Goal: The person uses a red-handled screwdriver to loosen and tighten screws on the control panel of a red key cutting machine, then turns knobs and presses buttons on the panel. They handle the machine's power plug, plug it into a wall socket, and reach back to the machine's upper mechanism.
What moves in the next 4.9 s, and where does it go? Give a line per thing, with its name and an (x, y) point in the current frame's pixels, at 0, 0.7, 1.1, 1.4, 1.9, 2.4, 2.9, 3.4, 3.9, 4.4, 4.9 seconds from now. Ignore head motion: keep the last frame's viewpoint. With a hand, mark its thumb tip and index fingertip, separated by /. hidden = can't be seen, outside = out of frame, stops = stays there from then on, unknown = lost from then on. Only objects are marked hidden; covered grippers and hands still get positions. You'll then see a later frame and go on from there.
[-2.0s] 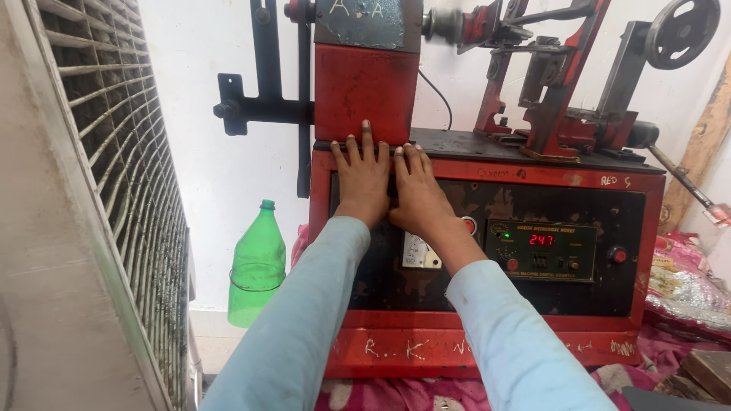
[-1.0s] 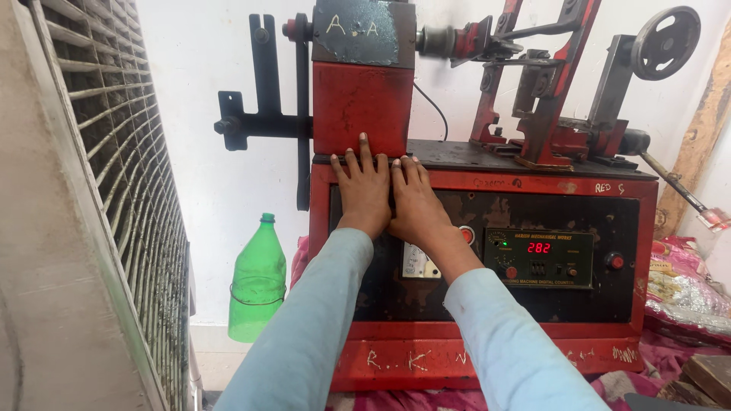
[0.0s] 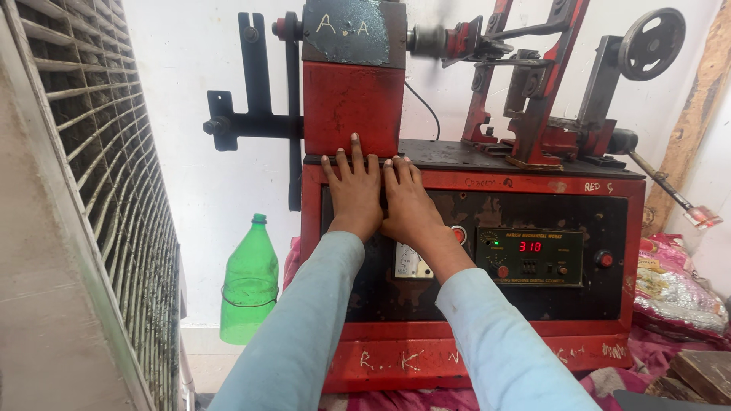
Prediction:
left hand: (374, 199)/(369, 155) (374, 200)/(368, 153) (375, 205)/(367, 154) (388, 217)/(369, 153) (429, 234)/(420, 196) (440, 226)/(417, 228) (445, 227)/(415, 229) (458, 237)/(417, 230) (449, 231)/(416, 229) (449, 234)/(417, 225) (445, 251)/(413, 223)
right hand: (381, 219)/(391, 161) (379, 216)/(391, 160) (380, 219)/(389, 160) (393, 223)/(393, 172) (468, 238)/(477, 224) (458, 236)/(478, 225) (454, 237)/(477, 224) (457, 235)/(479, 225) (457, 235)/(480, 227) (463, 226)/(481, 225) (461, 243)/(487, 221)

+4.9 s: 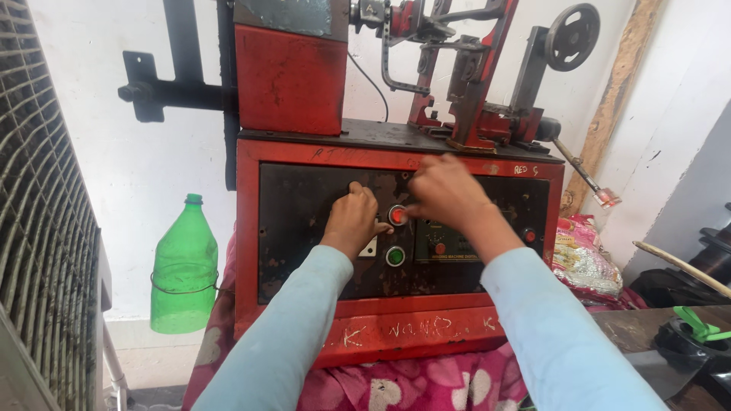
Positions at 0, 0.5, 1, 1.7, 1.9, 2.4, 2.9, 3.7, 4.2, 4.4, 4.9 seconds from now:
black power plug with cord: outside outside outside outside outside outside outside outside outside outside (328, 8)
left hand: (388, 232)/(358, 204) (393, 230)/(362, 204) (393, 231)/(362, 206) (390, 234)/(358, 207) (389, 231)/(358, 205) (388, 232)/(357, 205) (386, 228)/(361, 205) (374, 224)/(369, 145) (397, 193)/(369, 148) (395, 196)/(383, 157) (348, 15)/outside
right hand: (403, 223)/(427, 202) (405, 238)/(416, 216) (402, 222)/(429, 210) (404, 255)/(406, 299) (399, 250)/(406, 292) (412, 231)/(414, 275) (440, 191)/(422, 244) (409, 158)/(414, 181) (396, 163)/(410, 178) (383, 107)/(394, 100) outside

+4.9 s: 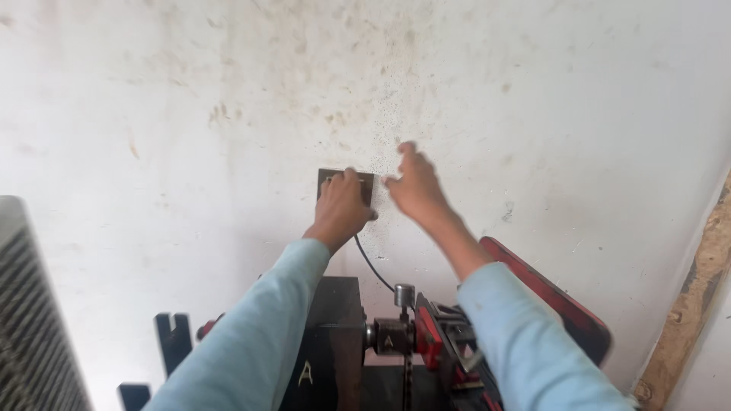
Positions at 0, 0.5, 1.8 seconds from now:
black power plug with cord: (356, 200) (360, 199) (430, 198)
left hand: (374, 219)/(354, 181) (369, 245)/(364, 204) (408, 245)/(424, 215)
right hand: (386, 180)/(402, 151) (353, 205)/(377, 192) (419, 194)/(444, 193)

